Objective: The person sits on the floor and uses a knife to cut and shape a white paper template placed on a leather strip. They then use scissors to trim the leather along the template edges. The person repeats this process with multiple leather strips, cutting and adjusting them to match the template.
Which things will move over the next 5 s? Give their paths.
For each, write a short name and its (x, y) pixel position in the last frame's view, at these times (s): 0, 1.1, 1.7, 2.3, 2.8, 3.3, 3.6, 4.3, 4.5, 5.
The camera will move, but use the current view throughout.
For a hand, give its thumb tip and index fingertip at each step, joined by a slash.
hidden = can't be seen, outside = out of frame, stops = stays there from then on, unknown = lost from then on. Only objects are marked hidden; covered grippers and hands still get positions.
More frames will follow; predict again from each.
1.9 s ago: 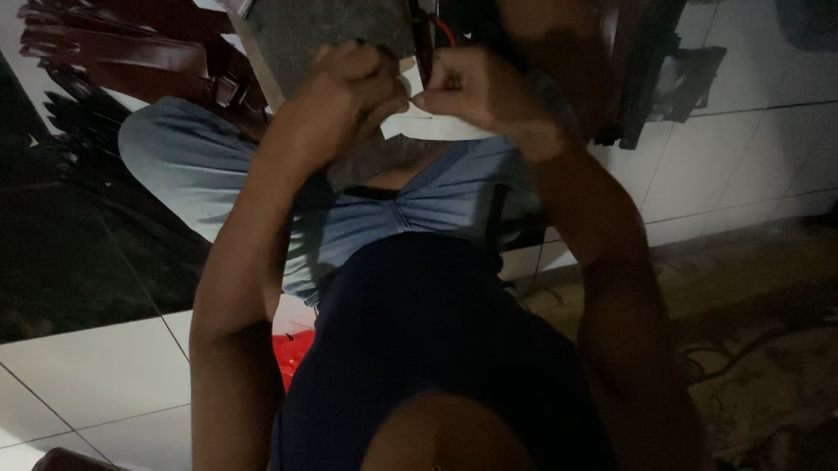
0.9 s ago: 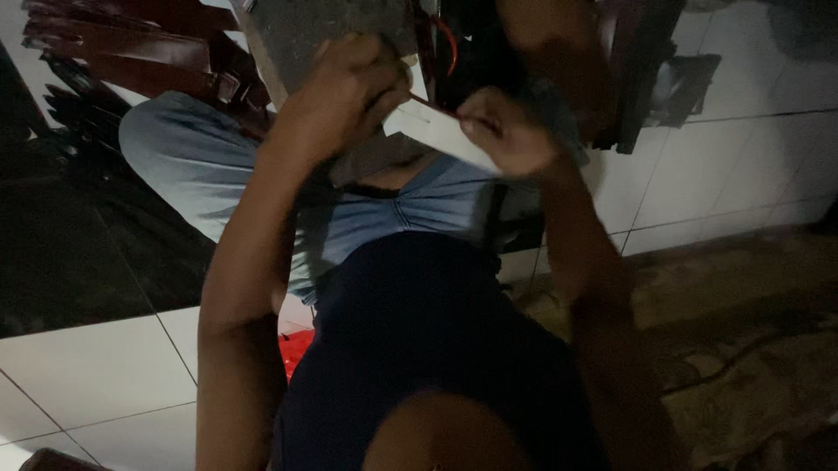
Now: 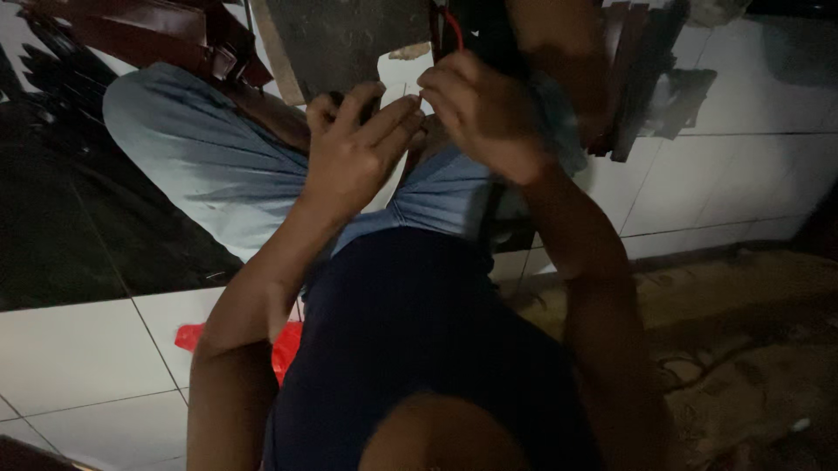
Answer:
dark red leather strip with white backing: (399, 147) (409, 139) (412, 134) (412, 132) (413, 123) stops
left hand: (417, 134)/(416, 113) (419, 114)/(416, 93) (422, 109)/(422, 96) (421, 112)/(418, 95) (423, 127)/(414, 98) (417, 120)/(419, 100) (423, 121)/(417, 101) (424, 119)/(416, 102) (420, 119)/(417, 102) (415, 121)/(415, 104)
right hand: (427, 96)/(425, 79) (441, 109)/(431, 92) (437, 104)/(440, 97) (433, 103)/(441, 102) (435, 101)/(444, 98) (431, 106)/(442, 95) (433, 102)/(438, 104) (431, 99)/(441, 105) (434, 110)/(445, 101) (432, 105)/(445, 98)

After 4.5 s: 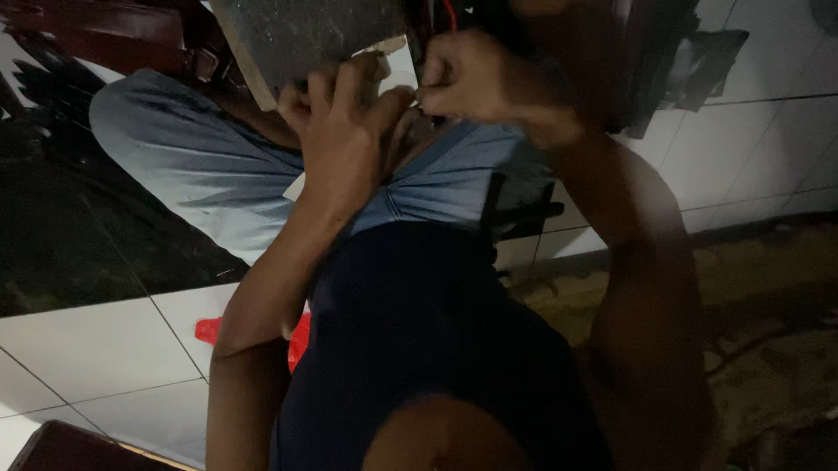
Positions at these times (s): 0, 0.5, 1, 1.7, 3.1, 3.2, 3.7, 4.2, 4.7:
dark red leather strip with white backing: (402, 115) (402, 112) (404, 109) (403, 112) (381, 111) stops
small dark hammer: (503, 209) (503, 209) (503, 209) (503, 209) (436, 104) (432, 104) stops
left hand: (409, 114)/(405, 96) (404, 116)/(403, 97) (404, 117)/(399, 92) (409, 117)/(406, 100) (384, 103)/(385, 92) (381, 102)/(385, 89) (382, 104)/(381, 85) (380, 104)/(382, 92) (373, 110)/(374, 93)
right hand: (425, 101)/(438, 91) (422, 96)/(437, 88) (417, 91)/(435, 85) (420, 100)/(440, 90) (453, 107)/(440, 74) (444, 111)/(426, 77) (443, 101)/(442, 61) (442, 111)/(436, 72) (447, 104)/(444, 66)

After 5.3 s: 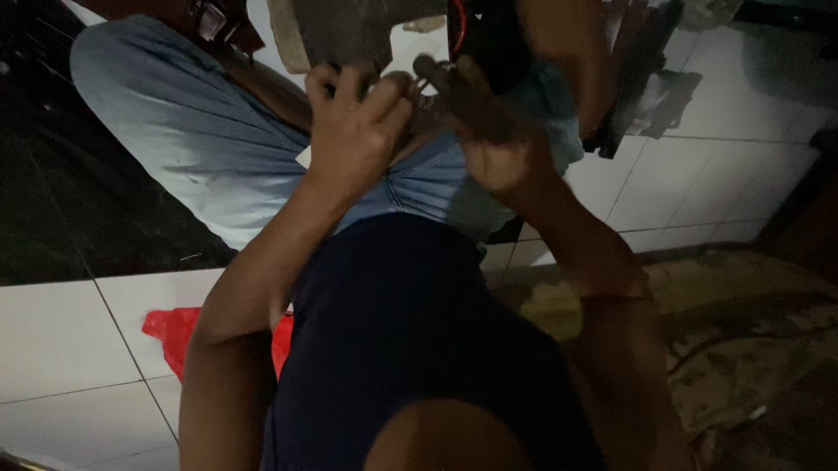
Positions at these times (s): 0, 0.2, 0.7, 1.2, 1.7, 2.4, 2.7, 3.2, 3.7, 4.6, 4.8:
dark red leather strip with white backing: (407, 101) (411, 101) (411, 97) (408, 99) (410, 106) (415, 95) (422, 97) (429, 125) (442, 137) (434, 86) (434, 86)
small dark hammer: (462, 97) (465, 108) (475, 95) (453, 106) (456, 117) (488, 88) (478, 87) (552, 144) (523, 203) hidden hidden
left hand: (426, 126)/(409, 102) (416, 112)/(410, 99) (405, 108)/(410, 94) (412, 103)/(409, 95) (417, 107)/(396, 93) (421, 106)/(416, 81) (406, 104)/(424, 75) (390, 104)/(427, 77) (431, 133)/(432, 99) (407, 107)/(423, 82) (412, 116)/(425, 92)
right hand: (456, 121)/(460, 83) (455, 120)/(454, 81) (461, 111)/(460, 76) (442, 117)/(438, 79) (451, 136)/(445, 100) (475, 111)/(480, 81) (466, 111)/(468, 97) (511, 139)/(520, 121) (524, 204)/(536, 194) (445, 109)/(441, 86) (447, 113)/(443, 93)

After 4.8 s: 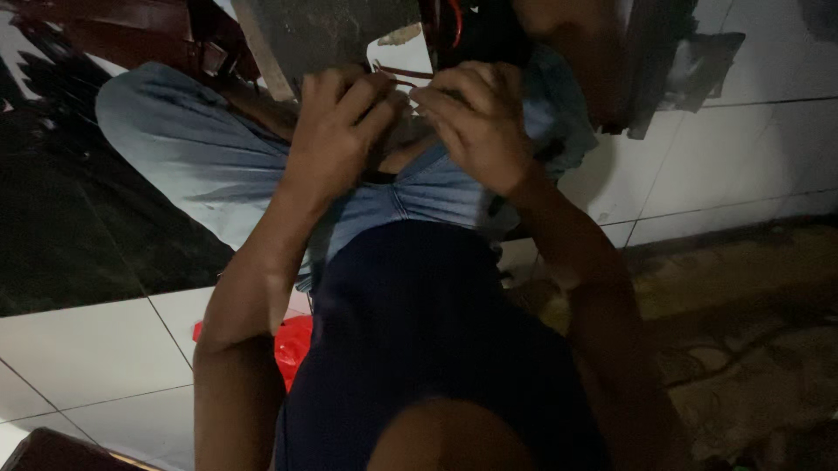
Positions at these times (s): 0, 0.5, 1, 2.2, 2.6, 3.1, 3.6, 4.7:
dark red leather strip with white backing: (407, 89) (428, 95) (419, 78) (400, 76) (395, 72) (393, 74) (395, 69) (415, 81)
small dark hammer: hidden hidden (535, 191) (458, 108) (454, 104) (466, 103) (457, 105) (496, 206)
left hand: (389, 122)/(397, 96) (382, 121)/(395, 104) (399, 125)/(397, 93) (387, 109)/(389, 90) (385, 103)/(381, 87) (388, 100)/(386, 88) (389, 98)/(386, 81) (377, 94)/(390, 73)
right hand: (425, 114)/(417, 95) (449, 129)/(434, 110) (520, 199)/(538, 171) (449, 125)/(450, 104) (454, 128)/(450, 120) (458, 134)/(454, 122) (451, 129)/(451, 114) (438, 75)/(445, 33)

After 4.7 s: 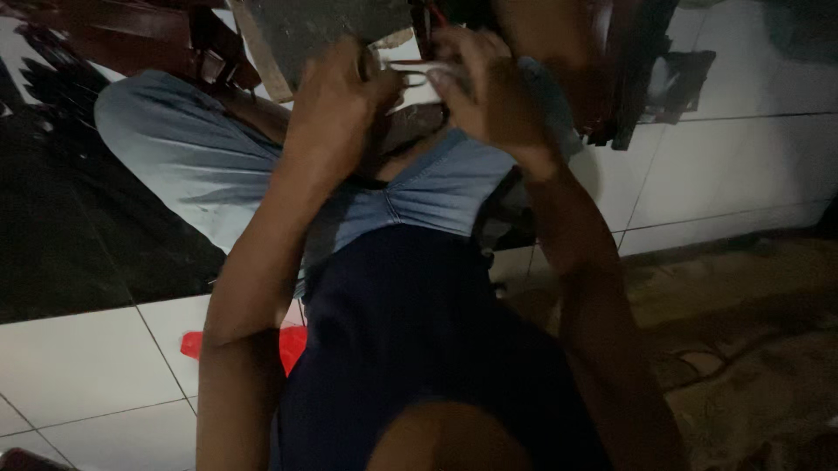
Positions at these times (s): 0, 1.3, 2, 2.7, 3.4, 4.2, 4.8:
dark red leather strip with white backing: (416, 85) (421, 107) (412, 145) (405, 145) (405, 144) stops
left hand: (380, 98)/(393, 77) (395, 94)/(406, 84) (408, 113)/(397, 102) (408, 122)/(402, 109) (410, 122)/(399, 95) (409, 114)/(410, 94) (410, 112)/(410, 98)
right hand: (438, 80)/(444, 40) (417, 98)/(421, 78) (424, 141)/(436, 127) (424, 103)/(417, 95) (419, 103)/(416, 84) (424, 100)/(434, 98) (422, 101)/(432, 104)

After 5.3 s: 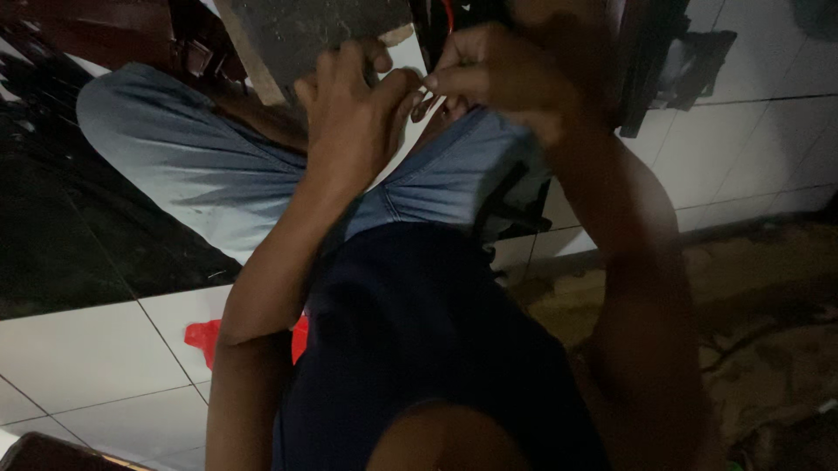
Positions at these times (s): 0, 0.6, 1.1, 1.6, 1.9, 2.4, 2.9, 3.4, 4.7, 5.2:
dark red leather strip with white backing: (415, 128) (418, 120) (417, 105) (417, 103) (416, 95) (416, 91) (412, 83) (410, 89) (425, 90) (435, 88)
left hand: (412, 99)/(413, 83) (415, 100)/(402, 67) (418, 89)/(410, 66) (417, 91)/(412, 71) (410, 91)/(405, 61) (406, 87)/(399, 74) (403, 92)/(411, 66) (390, 89)/(395, 67) (404, 92)/(406, 77) (424, 93)/(439, 60)
right hand: (429, 85)/(437, 86) (427, 75)/(440, 73) (425, 63)/(432, 68) (421, 67)/(433, 73) (425, 65)/(440, 60) (423, 61)/(438, 60) (434, 40)/(432, 51) (424, 33)/(421, 49) outside (436, 3)/(439, 4)

